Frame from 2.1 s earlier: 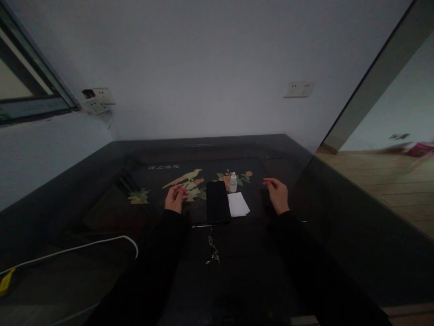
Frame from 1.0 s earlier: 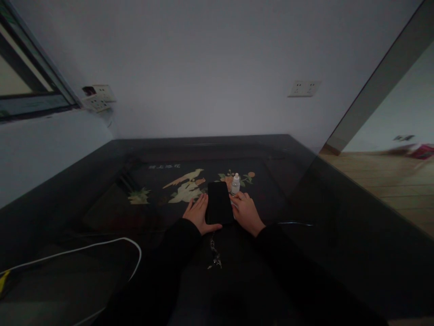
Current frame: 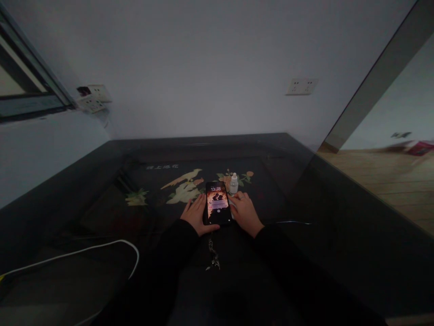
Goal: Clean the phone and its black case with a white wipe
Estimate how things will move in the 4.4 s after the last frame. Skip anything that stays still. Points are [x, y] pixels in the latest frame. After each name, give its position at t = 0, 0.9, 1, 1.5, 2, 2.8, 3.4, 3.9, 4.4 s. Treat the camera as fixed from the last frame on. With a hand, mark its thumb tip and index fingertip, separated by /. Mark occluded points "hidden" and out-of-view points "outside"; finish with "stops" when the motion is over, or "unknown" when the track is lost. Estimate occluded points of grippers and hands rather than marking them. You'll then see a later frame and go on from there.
black smartphone: [217, 202] [218, 204] [218, 202] [217, 202] [203, 198] [230, 208] [241, 216] stops
black phone case with charm: [217, 204] [218, 205] [218, 204] [217, 204] [203, 200] [230, 210] [241, 218] stops
right hand: [232, 205]/[227, 199] [232, 205]/[226, 199] [233, 204]/[227, 198] [232, 209]/[227, 210] [230, 207]/[223, 203] [257, 201]/[248, 202] [260, 202]/[259, 211] [261, 200]/[259, 208] [260, 202]/[254, 207]

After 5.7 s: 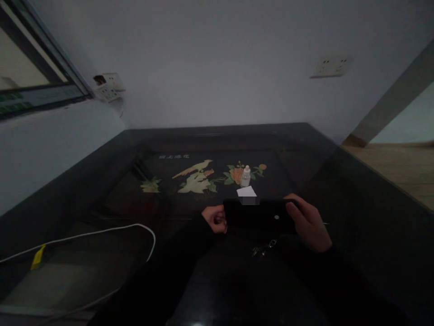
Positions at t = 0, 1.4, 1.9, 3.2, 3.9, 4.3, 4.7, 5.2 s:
black smartphone: [259, 216] [258, 215] [256, 218] [255, 218] [256, 221] [256, 220] [252, 223] [248, 211]
black phone case with charm: [259, 216] [258, 215] [256, 218] [255, 218] [256, 221] [256, 220] [252, 223] [244, 213]
left hand: [226, 226]/[225, 220] [228, 223]/[233, 210] [226, 219]/[231, 207] [222, 218]/[229, 211] [222, 220]/[229, 214] [222, 220]/[229, 213] [223, 213]/[228, 210] [229, 234]/[224, 187]
right hand: [285, 202]/[282, 210] [283, 196]/[285, 208] [278, 198]/[281, 211] [277, 202]/[279, 213] [278, 206]/[282, 216] [278, 207]/[282, 217] [276, 202]/[281, 214] [275, 197]/[269, 205]

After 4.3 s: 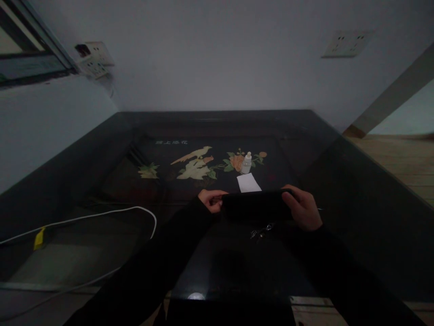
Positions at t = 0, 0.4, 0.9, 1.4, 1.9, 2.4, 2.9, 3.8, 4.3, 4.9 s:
black smartphone: [256, 205] [253, 207] [247, 197] [240, 196] [242, 197] [231, 191] [216, 178] [200, 181] stops
black phone case with charm: [256, 205] [253, 207] [244, 199] [235, 198] [237, 199] [233, 204] [234, 201] [229, 186] [228, 183] [226, 180]
left hand: [223, 205]/[230, 199] [224, 198]/[228, 195] [231, 217]/[226, 172] [220, 214]/[220, 172] [221, 217]/[222, 175] [210, 188]/[214, 169] [216, 182]/[206, 168] [191, 172]/[190, 164] [191, 172]/[190, 166] [193, 175]/[194, 165]
right hand: [280, 193]/[282, 202] [278, 188]/[282, 199] [278, 183]/[270, 191] [273, 196]/[262, 189] [271, 193]/[265, 188] [256, 197]/[254, 193] [243, 195]/[247, 183] [232, 199]/[238, 193] [230, 205]/[233, 203] [230, 200]/[232, 200]

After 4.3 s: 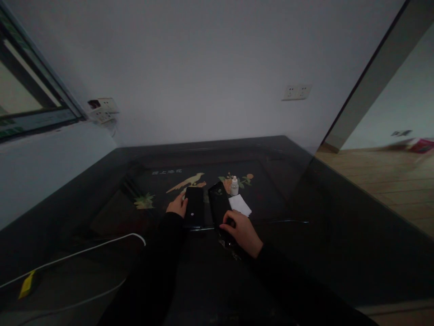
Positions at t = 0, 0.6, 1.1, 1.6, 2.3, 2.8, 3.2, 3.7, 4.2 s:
black phone case with charm: [221, 206] [219, 204] [217, 205] [213, 199] stops
small white bottle cap: [235, 178] [235, 178] [235, 178] [235, 178] [234, 179] [233, 178] [233, 180] [243, 164] [244, 188]
left hand: [186, 199]/[185, 193] [188, 201]/[188, 192] [189, 201]/[189, 193] [208, 199]/[211, 192] [237, 189]/[232, 184] stops
right hand: [222, 226]/[224, 224] [221, 221]/[223, 220] [222, 223]/[224, 222] [229, 216]/[228, 209] [233, 178]/[235, 173] [230, 179]/[231, 175] [229, 178]/[229, 175] [241, 162]/[239, 161] [243, 184]/[243, 180]

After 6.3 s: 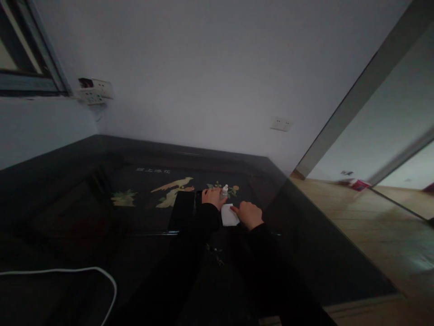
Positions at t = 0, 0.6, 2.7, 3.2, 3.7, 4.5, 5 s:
black phone case with charm: [199, 203] [210, 210] [200, 209] stops
white wipe: [229, 216] [228, 212] [210, 232] [210, 237] [210, 230] [210, 229] [208, 236]
left hand: [226, 198]/[223, 192] [207, 215]/[202, 201] [190, 210]/[212, 215] [194, 208]/[210, 210] [196, 208]/[213, 213] stops
right hand: [237, 208]/[240, 205] [233, 208]/[234, 204] [218, 231]/[210, 229] [215, 235]/[208, 234] [218, 232]/[210, 231] [218, 231]/[210, 230] [215, 235]/[208, 232]

